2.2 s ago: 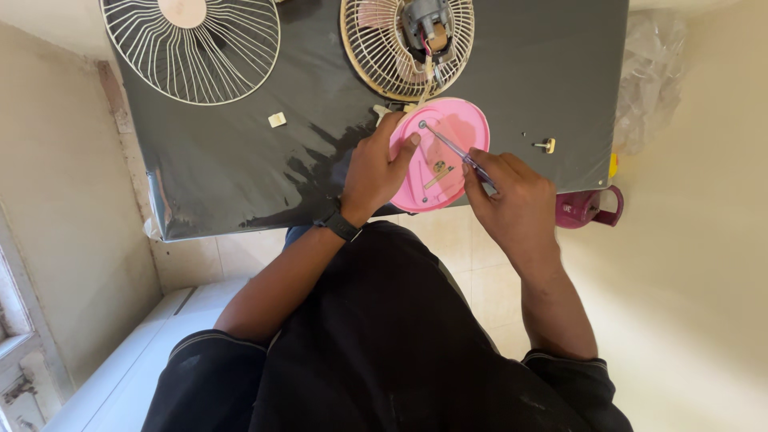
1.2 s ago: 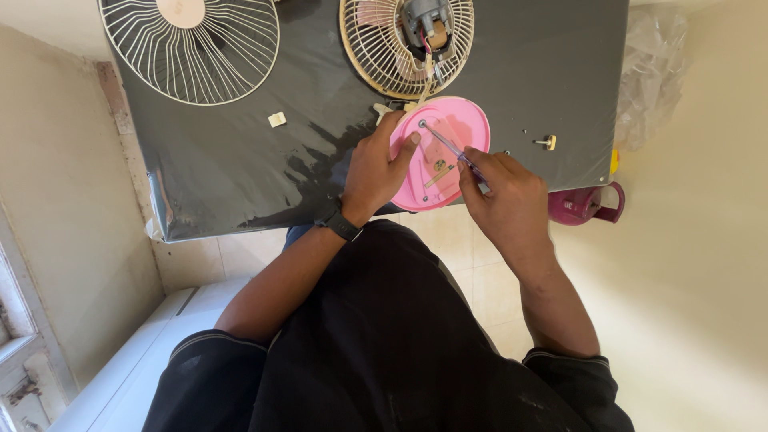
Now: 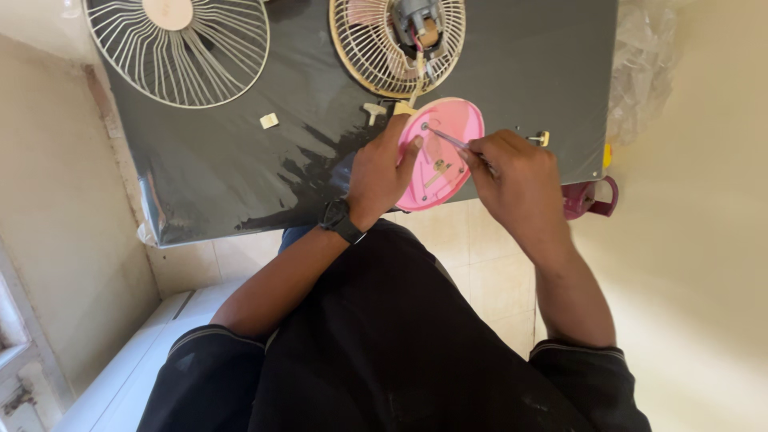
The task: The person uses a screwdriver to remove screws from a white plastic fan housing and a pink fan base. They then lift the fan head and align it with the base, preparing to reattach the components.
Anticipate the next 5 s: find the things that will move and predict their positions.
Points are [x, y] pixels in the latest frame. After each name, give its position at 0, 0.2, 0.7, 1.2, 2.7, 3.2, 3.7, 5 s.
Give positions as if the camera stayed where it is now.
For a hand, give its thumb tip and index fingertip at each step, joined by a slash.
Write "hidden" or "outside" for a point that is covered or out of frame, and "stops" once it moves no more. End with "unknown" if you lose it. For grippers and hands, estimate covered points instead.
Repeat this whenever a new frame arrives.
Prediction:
purple-handled screwdriver: [461, 144] [469, 143] [529, 151] [474, 125] outside outside [729, 84] outside
pink fan base with cream neck: [436, 154] [437, 153] [404, 187] [370, 189] [382, 205] [394, 147] [360, 136] [363, 139]
fan head with grille and motor: [397, 34] [397, 34] [397, 34] [397, 34] outside outside [601, 3] outside
left hand: [419, 140]/[411, 118] [421, 140]/[411, 118] [372, 185]/[372, 163] [342, 204]/[335, 166] [355, 187]/[334, 174] [359, 124]/[342, 123] [320, 123]/[327, 93] [440, 111]/[419, 64]
right hand: [465, 155]/[474, 151] [471, 144]/[481, 141] [514, 170]/[523, 162] [455, 124]/[459, 119] outside outside [652, 49]/[645, 23] [701, 42]/[702, 1]

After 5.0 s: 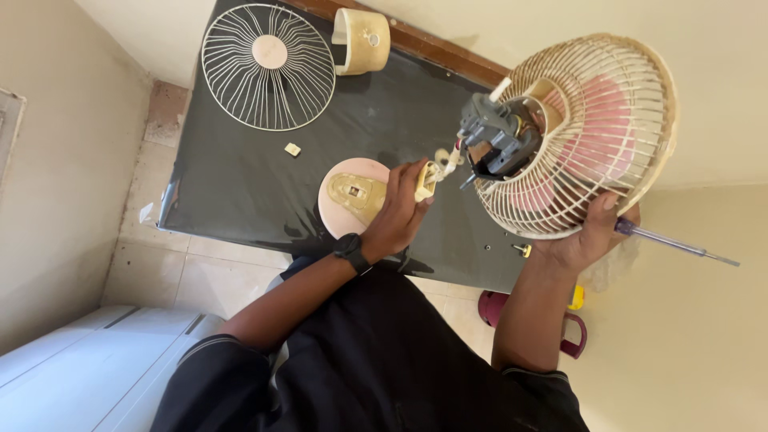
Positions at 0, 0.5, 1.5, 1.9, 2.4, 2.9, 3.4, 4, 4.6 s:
purple-handled screwdriver: [670, 242] [669, 247] [643, 237] [647, 224] [651, 220] [640, 233] [645, 248] [639, 256] [639, 269]
pink fan base with cream neck: [362, 199] [371, 175] [368, 185] [368, 181] [369, 172] [371, 176] [372, 182] [373, 182] [375, 190]
fan head with grille and motor: [570, 137] [571, 128] [545, 134] [542, 131] [546, 135] [541, 145] [553, 153] [549, 156] [555, 166]
left hand: [429, 197]/[423, 158] [427, 188]/[405, 149] [426, 173]/[441, 189] [410, 200]/[437, 191] [412, 208]/[427, 178] [408, 219]/[421, 175] [425, 215]/[413, 171] [416, 210]/[404, 177] [426, 207]/[415, 174]
right hand: [613, 196]/[615, 170] [606, 195]/[601, 164] [583, 200]/[573, 202] [587, 191]/[581, 177] [596, 189]/[590, 163] [587, 199]/[583, 172] [593, 209]/[593, 182] [585, 218]/[589, 189] [588, 228]/[583, 212]

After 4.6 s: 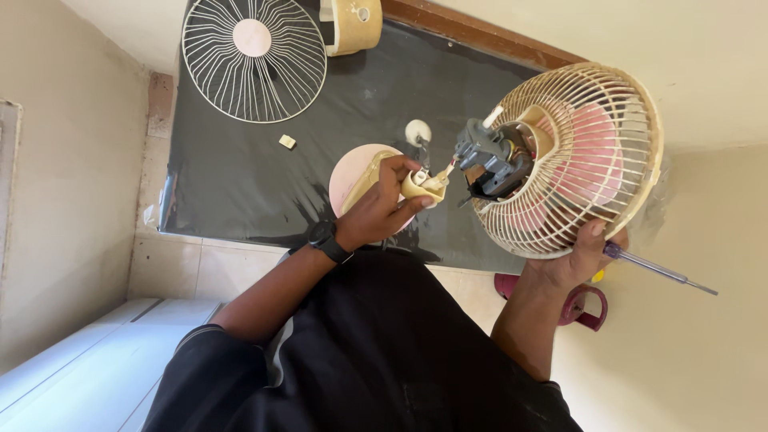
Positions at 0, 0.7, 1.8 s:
purple-handled screwdriver: [656, 269] [679, 274] [678, 247]
fan head with grille and motor: [564, 161] [569, 161] [556, 141]
left hand: [427, 202]/[413, 167] [445, 212]/[435, 173] [415, 232]/[421, 192]
right hand: [600, 225]/[595, 207] [613, 227]/[614, 188] [606, 208]/[595, 183]

